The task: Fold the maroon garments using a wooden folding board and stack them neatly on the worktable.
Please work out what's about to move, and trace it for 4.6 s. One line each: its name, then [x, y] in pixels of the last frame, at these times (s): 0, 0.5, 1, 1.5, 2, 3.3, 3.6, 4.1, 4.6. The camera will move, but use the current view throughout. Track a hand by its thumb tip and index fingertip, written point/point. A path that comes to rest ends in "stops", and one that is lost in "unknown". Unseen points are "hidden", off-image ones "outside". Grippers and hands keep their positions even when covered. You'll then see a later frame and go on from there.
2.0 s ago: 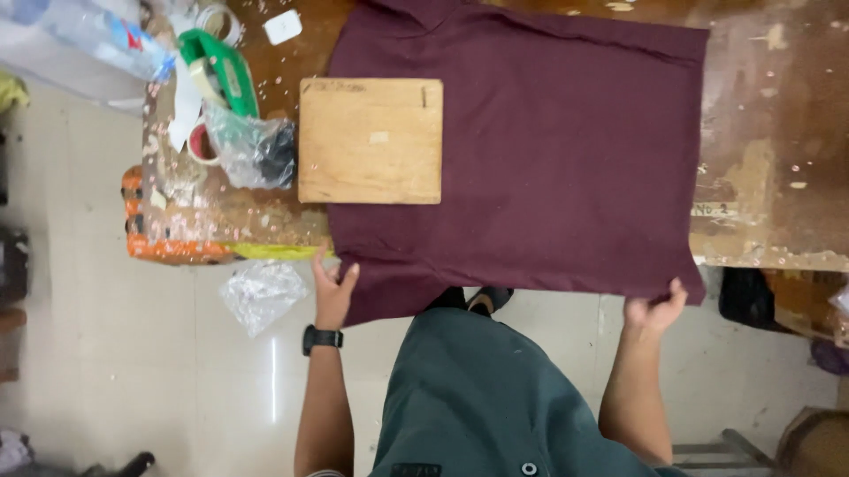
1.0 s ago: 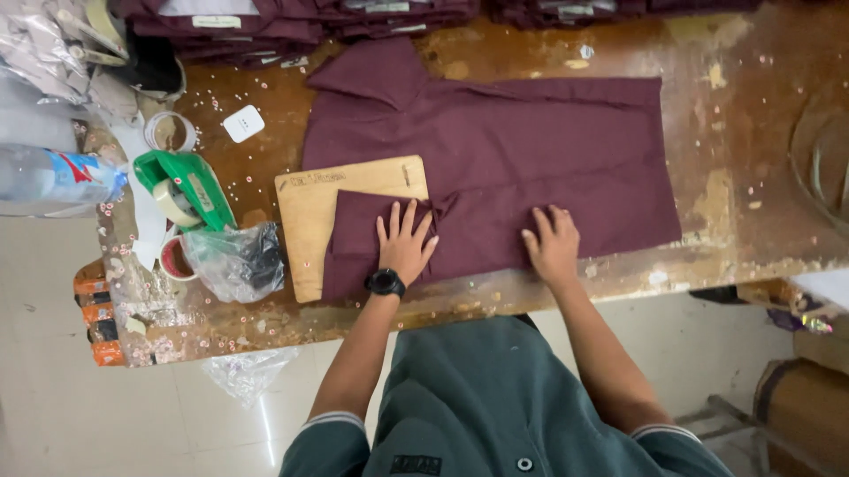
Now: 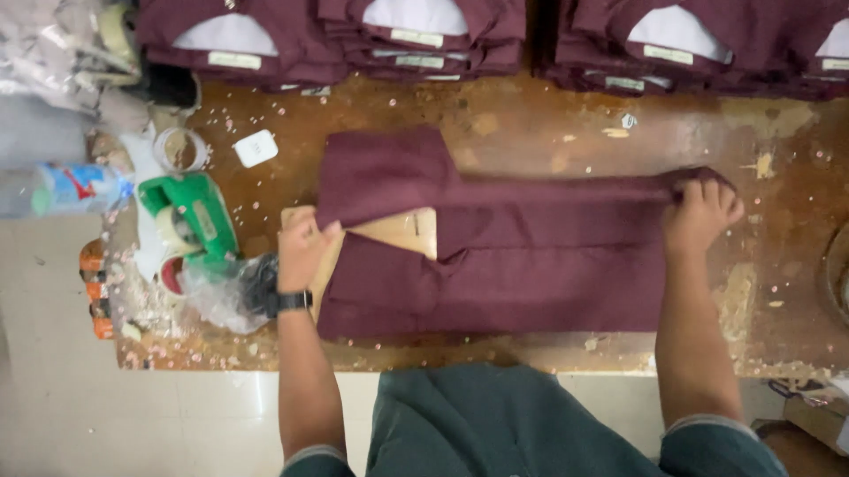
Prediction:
maroon short-sleeved shirt: [511, 252] [498, 277] [496, 283] [505, 281] [505, 281] [458, 293] [420, 297] [365, 299] [347, 301]
wooden folding board: [358, 258] [358, 258] [358, 258] [358, 258] [358, 258] [358, 258] [358, 258] [358, 258] [309, 275]
left hand: [337, 225]/[319, 233] [348, 273]/[334, 257] [356, 321]/[356, 304] [455, 317]/[452, 289] [549, 314]/[539, 295] [574, 355]/[548, 334] [520, 344]/[517, 325] [329, 354]/[329, 339] [308, 374]/[313, 378]
right hand: [674, 205]/[679, 192] [587, 282]/[606, 267] [455, 303]/[454, 299] [489, 295]/[492, 273] [744, 280]/[759, 273] [602, 293]/[583, 290] [515, 305]/[517, 299] [299, 299]/[282, 293] [344, 235]/[342, 221]

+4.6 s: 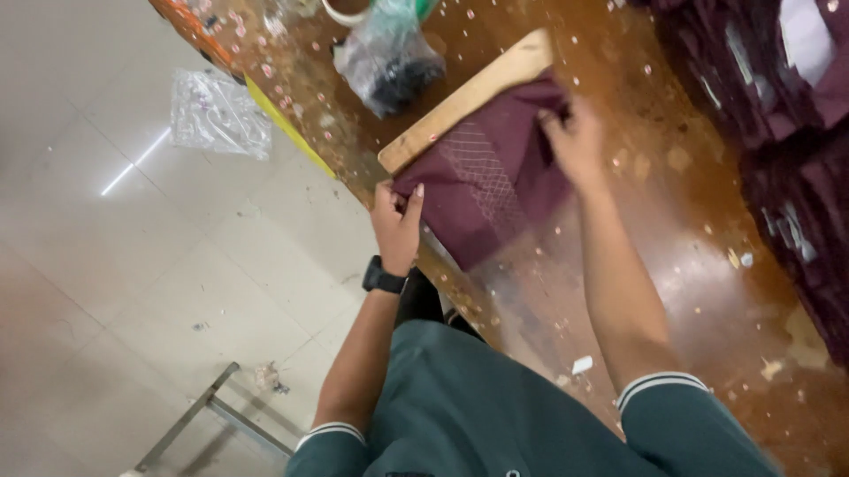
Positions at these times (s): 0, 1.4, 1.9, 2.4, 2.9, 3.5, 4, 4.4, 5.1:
maroon short-sleeved shirt: [484, 172] [498, 198] [503, 205] [507, 207] [496, 209] [579, 252] [697, 350] outside outside
wooden folding board: [471, 119] [500, 274] [512, 265] [576, 350] [671, 186] stops
left hand: [418, 191]/[407, 199] [445, 273]/[439, 263] [440, 236]/[441, 247] [445, 238]/[440, 237] [437, 241]/[427, 236] [522, 271]/[510, 270] [705, 322]/[688, 314] outside [675, 252]/[682, 231]
right hand: [545, 121]/[556, 109] [574, 246]/[583, 240] [516, 293]/[510, 300] [586, 419]/[585, 425] [583, 228]/[607, 223] [631, 282]/[631, 265] [726, 385]/[730, 375] outside [681, 355]/[698, 345]

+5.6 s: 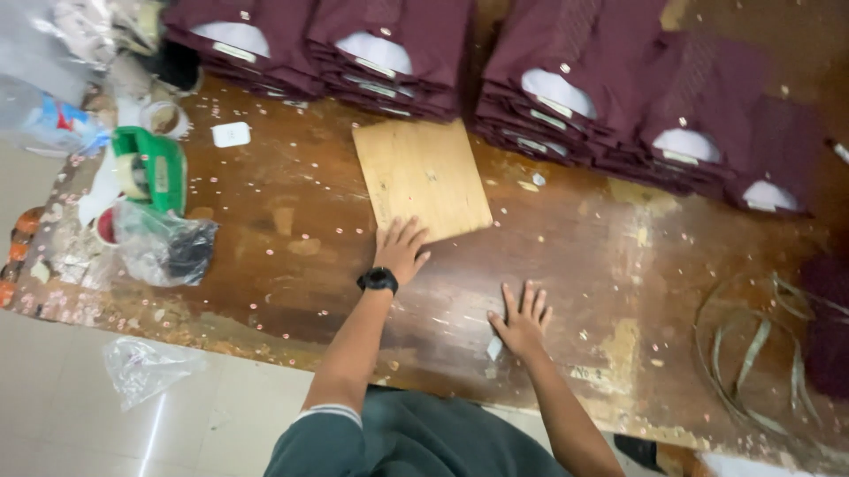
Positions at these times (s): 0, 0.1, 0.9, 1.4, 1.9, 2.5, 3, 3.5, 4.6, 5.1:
wooden folding board: [422, 182] [409, 185] [275, 163] stops
maroon short-sleeved shirt: hidden hidden hidden outside outside outside outside [538, 440] [495, 274] [510, 259]
left hand: [427, 251]/[425, 229] [408, 264]/[408, 240] [363, 396]/[352, 375] outside outside outside outside [417, 476]/[420, 465] [392, 248]/[393, 224] [409, 239]/[402, 216]
right hand: [489, 310]/[505, 282] [487, 309]/[504, 281] [356, 383]/[337, 364] outside outside outside [458, 419]/[451, 413] [677, 452]/[679, 457] [540, 287]/[564, 275] [560, 284]/[576, 265]

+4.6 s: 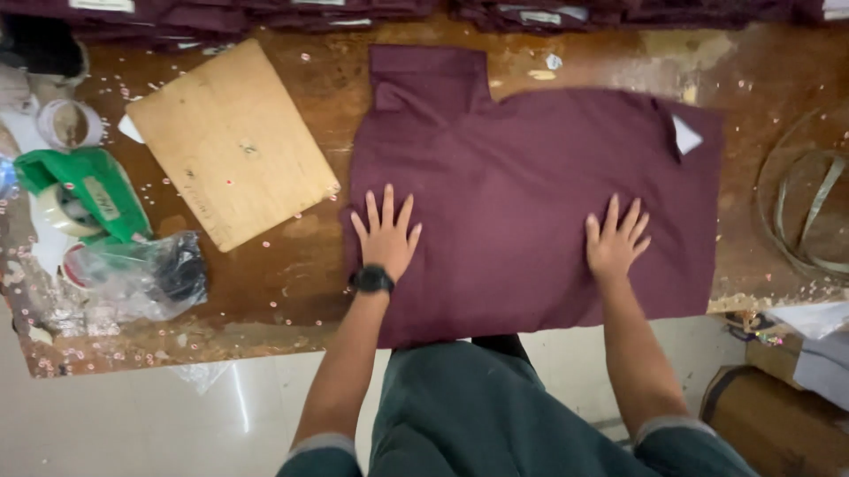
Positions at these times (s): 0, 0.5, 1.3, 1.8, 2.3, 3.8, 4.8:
wooden folding board: [232, 144] [232, 144] [234, 140] [227, 166] [515, 203] [393, 218] [393, 218]
maroon short-sleeved shirt: [531, 212] [542, 189] [542, 189] [542, 189] [547, 186] [544, 185] [552, 164]
left hand: [416, 226]/[408, 199] [430, 208]/[414, 183] [247, 217]/[209, 234] [229, 252]/[213, 251] [352, 274]/[353, 269] [419, 333]/[390, 319] [444, 229]/[427, 209]
right hand: [588, 220]/[613, 198] [608, 207]/[624, 182] [503, 253]/[502, 242] [366, 257]/[358, 242] [567, 242]/[579, 231] [683, 320]/[656, 314] [629, 234]/[639, 212]

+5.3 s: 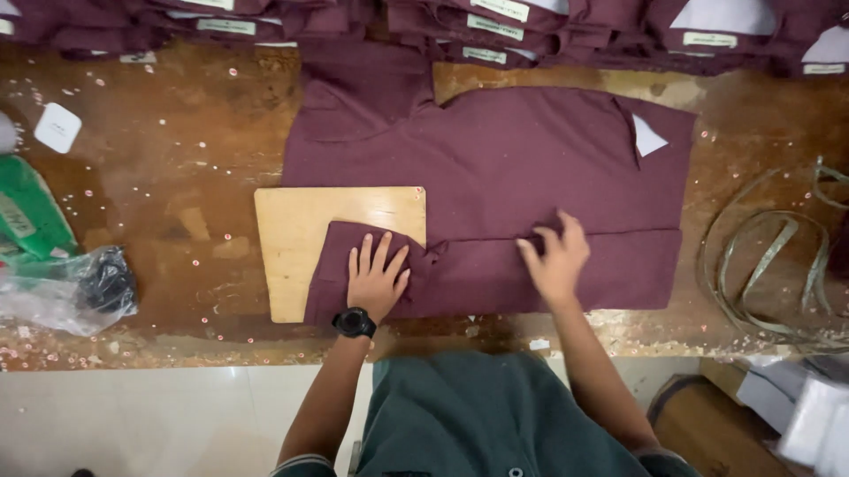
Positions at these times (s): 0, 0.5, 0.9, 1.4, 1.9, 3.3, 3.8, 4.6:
maroon short-sleeved shirt: [491, 201] [491, 201] [508, 202] [499, 253] [489, 260] [452, 266] [443, 265] [345, 270]
left hand: [410, 270]/[409, 248] [377, 224]/[371, 208] [328, 86]/[292, 86] [330, 298]/[321, 293] [422, 243]/[411, 213] [537, 321]/[532, 317] [547, 336]/[518, 314] [312, 335]/[317, 329]
right hand: [530, 243]/[544, 236] [734, 184]/[727, 185] [624, 124]/[646, 78] [655, 260]/[659, 240] [554, 246]/[562, 216] [570, 252]/[555, 242] [571, 276]/[564, 273] [298, 224]/[288, 203]

